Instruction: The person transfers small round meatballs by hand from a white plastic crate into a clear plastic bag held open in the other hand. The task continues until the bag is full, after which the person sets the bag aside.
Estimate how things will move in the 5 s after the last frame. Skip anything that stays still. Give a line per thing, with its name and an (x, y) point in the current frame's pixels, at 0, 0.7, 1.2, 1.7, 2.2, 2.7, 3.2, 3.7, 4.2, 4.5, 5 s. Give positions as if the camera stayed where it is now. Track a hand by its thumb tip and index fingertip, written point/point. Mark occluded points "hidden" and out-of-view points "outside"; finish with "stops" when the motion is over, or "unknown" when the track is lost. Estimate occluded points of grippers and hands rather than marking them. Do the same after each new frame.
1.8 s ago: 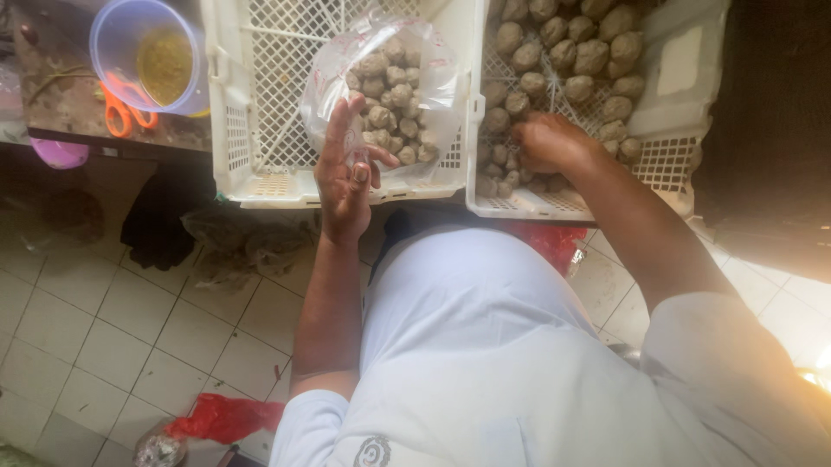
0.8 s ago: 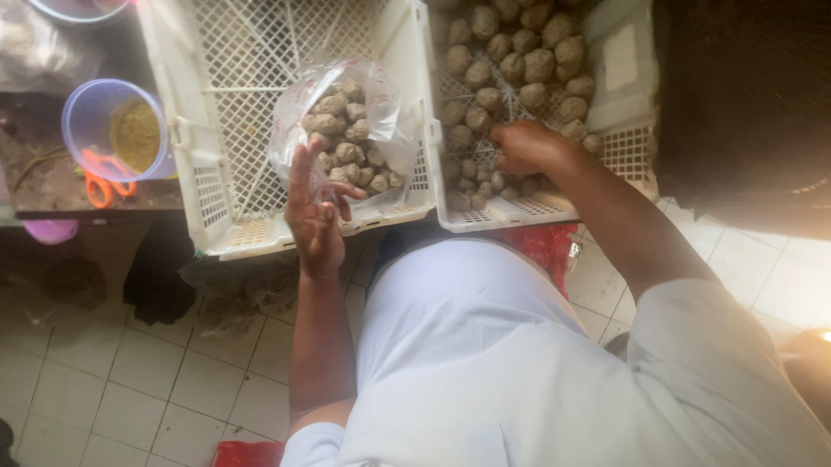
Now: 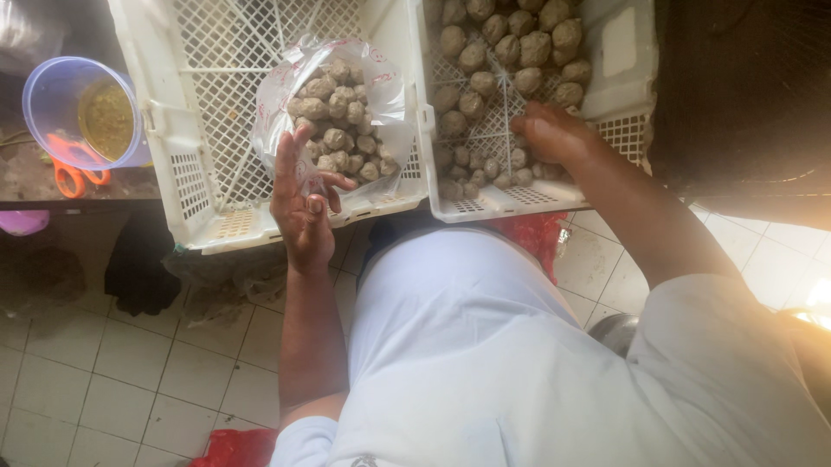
clear plastic bag of meatballs: (332, 119) (335, 128) (330, 128) (334, 118) (322, 135) (333, 125) (333, 128) (328, 124) (332, 130) (335, 128) (330, 137)
left hand: (315, 203)/(283, 135) (323, 208)/(291, 146) (323, 189)/(293, 128) (319, 194)/(288, 132) (317, 195)/(287, 136) (317, 199)/(288, 139) (323, 197)/(294, 135) (315, 200)/(282, 136) (320, 202)/(290, 138) (324, 200)/(294, 134) (330, 202)/(301, 137)
right hand: (525, 135)/(513, 131) (512, 127)/(511, 117) (402, 167)/(385, 134) (525, 128)/(534, 137) (408, 158)/(395, 131) (508, 172)/(495, 156) (458, 156)/(447, 149) (513, 166)/(505, 147) (477, 172)/(466, 152) (468, 184)/(443, 172) (428, 187)/(413, 161)

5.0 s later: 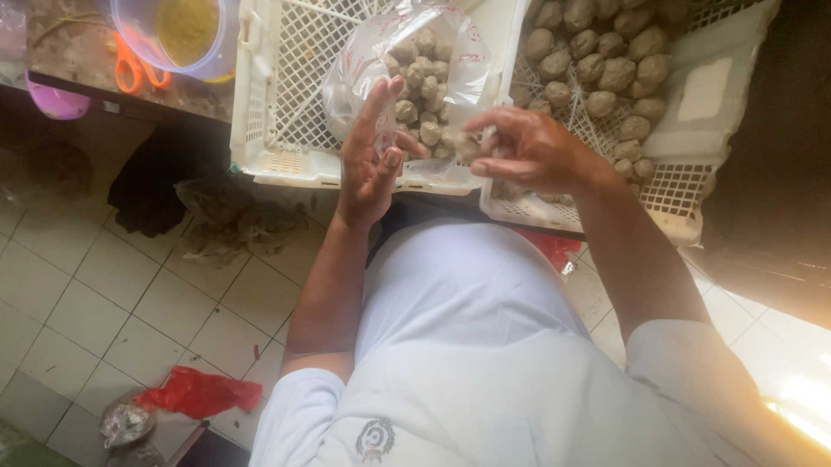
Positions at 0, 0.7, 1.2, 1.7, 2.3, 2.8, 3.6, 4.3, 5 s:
clear plastic bag of meatballs: (413, 86) (415, 74) (410, 81) (421, 80) (408, 78) (402, 65) (411, 91) (399, 84) (411, 86)
left hand: (396, 152)/(380, 79) (390, 146)/(372, 68) (393, 153)/(377, 77) (393, 156)/(374, 80) (395, 151)/(380, 84) (435, 65)/(440, 46) (376, 121)/(379, 85) (348, 134)/(350, 73) (314, 148)/(331, 81)
right hand: (482, 167)/(473, 138) (523, 139)/(507, 135) (463, 142)/(455, 111) (530, 156)/(520, 146) (474, 131)/(473, 111) (622, 146)/(622, 129) (614, 156)/(628, 140) (409, 102)/(402, 82) (526, 83)/(529, 84)

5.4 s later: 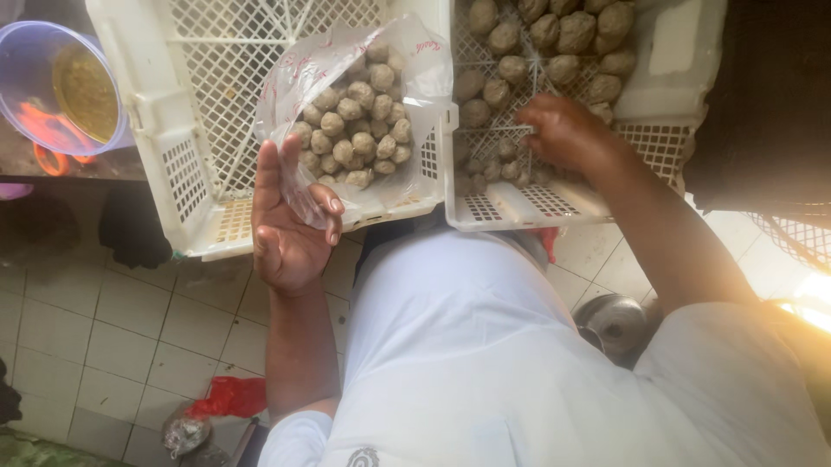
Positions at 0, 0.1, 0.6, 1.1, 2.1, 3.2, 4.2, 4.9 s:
clear plastic bag of meatballs: (353, 114) (359, 116) (351, 147) (343, 135) (348, 140) (329, 139) (308, 153) (317, 152)
left hand: (258, 228)/(267, 141) (262, 220)/(273, 134) (266, 224)/(275, 137) (255, 216)/(264, 134) (265, 214)/(272, 130) (252, 215)/(258, 128) (329, 202)/(300, 126) (330, 200)/(296, 127)
right hand: (526, 141)/(517, 126) (511, 160)/(499, 158) (478, 177)/(469, 168) (476, 146)/(462, 134) (443, 153)/(436, 138) (482, 171)/(473, 146) (419, 162)/(403, 130) (531, 159)/(524, 151)

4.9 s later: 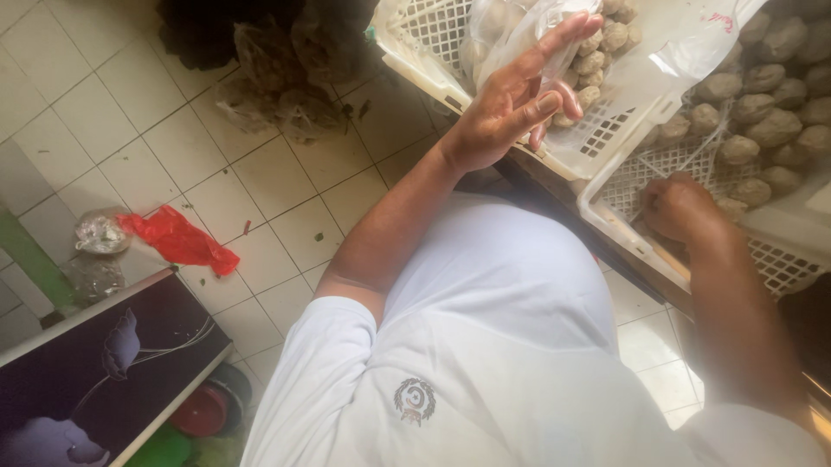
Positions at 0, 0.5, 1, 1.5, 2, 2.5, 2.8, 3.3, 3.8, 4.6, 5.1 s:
clear plastic bag of meatballs: (578, 54) (576, 66) (616, 44) (614, 48) (607, 47) (617, 44) (603, 46) (606, 53) (601, 44) (605, 49) (615, 49)
left hand: (556, 104)/(568, 22) (535, 94)/(553, 15) (519, 75)/(549, 5) (525, 80)/(555, 10) (522, 80)/(554, 11) (524, 74)/(555, 6) (519, 78)/(550, 11) (524, 83)/(557, 17) (519, 81)/(549, 14) (522, 82)/(557, 13) (515, 85)/(548, 16)
right hand: (646, 210)/(643, 200) (591, 125)/(608, 76) (654, 214)/(660, 208) (645, 170)/(629, 178) (615, 176)/(622, 157) (605, 200)/(615, 193) (612, 176)/(603, 156) (582, 196)/(578, 179) (605, 193)/(606, 180) (609, 173)/(602, 171) (589, 187)/(582, 182)

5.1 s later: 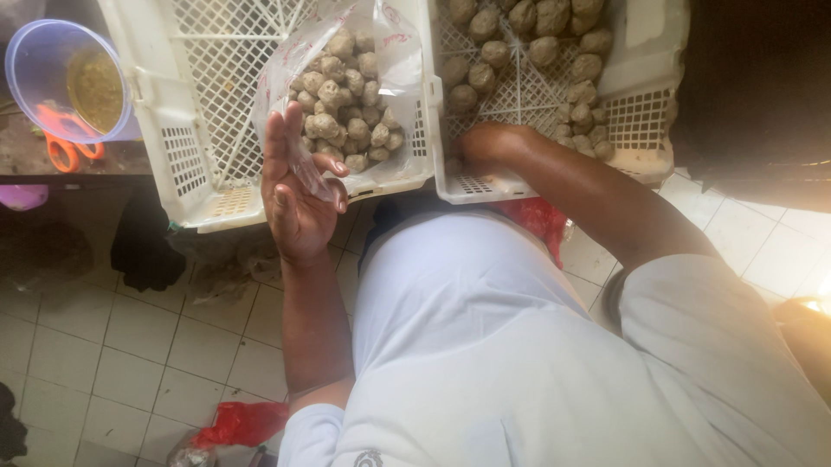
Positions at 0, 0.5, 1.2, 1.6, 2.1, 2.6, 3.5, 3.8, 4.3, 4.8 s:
clear plastic bag of meatballs: (340, 99) (327, 116) (322, 111) (340, 87) (341, 91) (340, 94) (339, 98) (346, 97) (333, 101) (340, 97)
right hand: (459, 170)/(455, 166) (428, 164)/(423, 150) (474, 133)/(478, 129) (449, 175)/(447, 169) (419, 170)/(409, 170) (553, 123)/(548, 105) (553, 138)/(556, 124) (552, 158)/(552, 146) (471, 121)/(467, 99) (563, 166)/(566, 157)

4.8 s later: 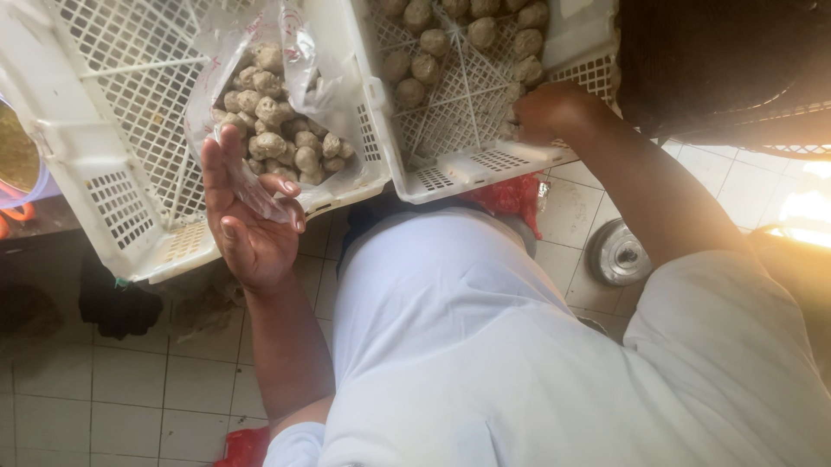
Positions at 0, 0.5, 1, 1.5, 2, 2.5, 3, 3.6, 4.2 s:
left hand: (228, 218)/(213, 138) (231, 213)/(210, 136) (229, 223)/(213, 140) (236, 219)/(220, 136) (240, 217)/(227, 134) (237, 214)/(223, 131) (244, 211)/(226, 135) (241, 207)/(225, 128) (236, 210)/(224, 130)
right hand: (530, 138)/(533, 127) (478, 155)/(470, 148) (523, 82)/(525, 73) (543, 131)/(545, 106) (458, 81)/(457, 69) (527, 97)/(522, 94) (519, 97)/(517, 85) (409, 99)/(397, 84) (465, 140)/(457, 126)

